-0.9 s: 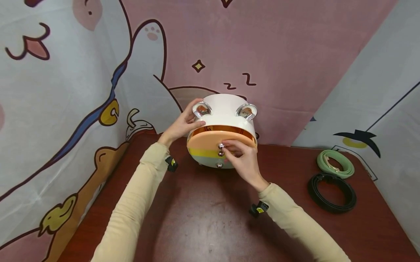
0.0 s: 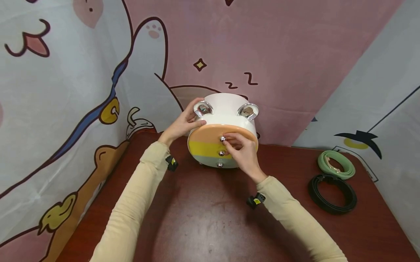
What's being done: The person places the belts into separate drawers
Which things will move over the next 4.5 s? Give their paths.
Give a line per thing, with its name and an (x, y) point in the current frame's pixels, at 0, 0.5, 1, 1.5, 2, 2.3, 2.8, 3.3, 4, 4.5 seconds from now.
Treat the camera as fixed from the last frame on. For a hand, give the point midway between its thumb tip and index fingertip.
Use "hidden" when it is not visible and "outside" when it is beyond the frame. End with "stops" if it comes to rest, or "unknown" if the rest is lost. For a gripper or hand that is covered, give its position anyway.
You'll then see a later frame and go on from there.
yellow drawer: (217, 149) (217, 149) (217, 149) (217, 149) (217, 149) (221, 150) (221, 150) (223, 150) (223, 154) (223, 156)
right hand: (228, 140) (228, 139) (228, 139) (232, 140) (228, 153) (227, 154) (223, 154) (223, 155) (223, 159) (223, 162)

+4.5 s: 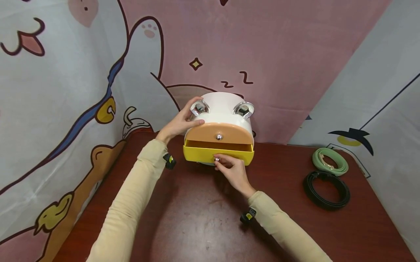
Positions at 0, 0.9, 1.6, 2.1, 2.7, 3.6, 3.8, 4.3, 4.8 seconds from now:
yellow drawer: (219, 153) (218, 154) (219, 156) (218, 158) (218, 161) (218, 161) stops
right hand: (219, 160) (220, 164) (220, 171) (219, 174) (219, 179) (219, 182) (218, 182) (219, 183) (218, 188)

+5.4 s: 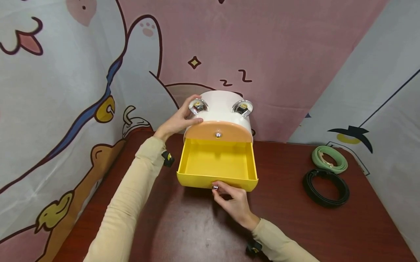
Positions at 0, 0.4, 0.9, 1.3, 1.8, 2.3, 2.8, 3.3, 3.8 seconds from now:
right hand: (218, 189) (217, 190) (217, 190) (222, 192) (244, 181) (264, 170) (278, 172) (289, 176) (312, 180)

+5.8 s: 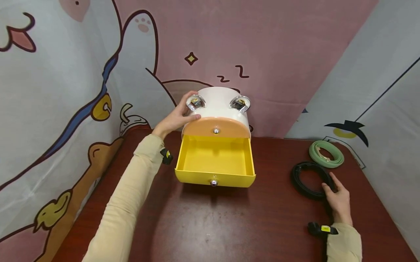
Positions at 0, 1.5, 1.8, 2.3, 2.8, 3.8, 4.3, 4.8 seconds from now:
coiled black belt: (313, 180) (287, 181) (287, 179) (282, 175) (280, 172) (280, 157) (273, 154) (262, 154)
right hand: (334, 178) (307, 171) (306, 168) (301, 165) (301, 161) (299, 144) (291, 138) (278, 136)

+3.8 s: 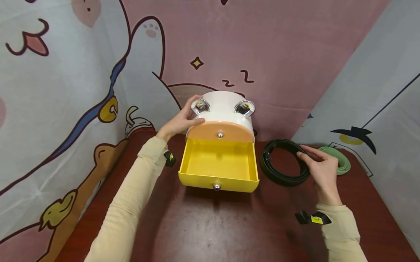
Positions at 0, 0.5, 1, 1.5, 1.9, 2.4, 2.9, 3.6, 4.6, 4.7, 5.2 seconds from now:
coiled black belt: (285, 162) (278, 159) (267, 158) (253, 160) (246, 160) (238, 159) (232, 160) (225, 160) (221, 159) stops
right hand: (304, 149) (295, 143) (283, 140) (267, 143) (259, 142) (251, 143) (246, 145) (240, 146) stops

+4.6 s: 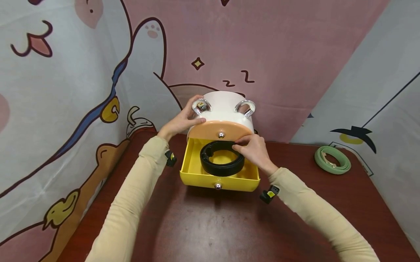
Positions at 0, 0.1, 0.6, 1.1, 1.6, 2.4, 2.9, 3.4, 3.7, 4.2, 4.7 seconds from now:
right hand: (239, 145) (239, 145) (239, 144) (239, 144) (238, 151) (229, 164) (227, 173) (227, 179) (227, 181) (225, 187) (224, 188)

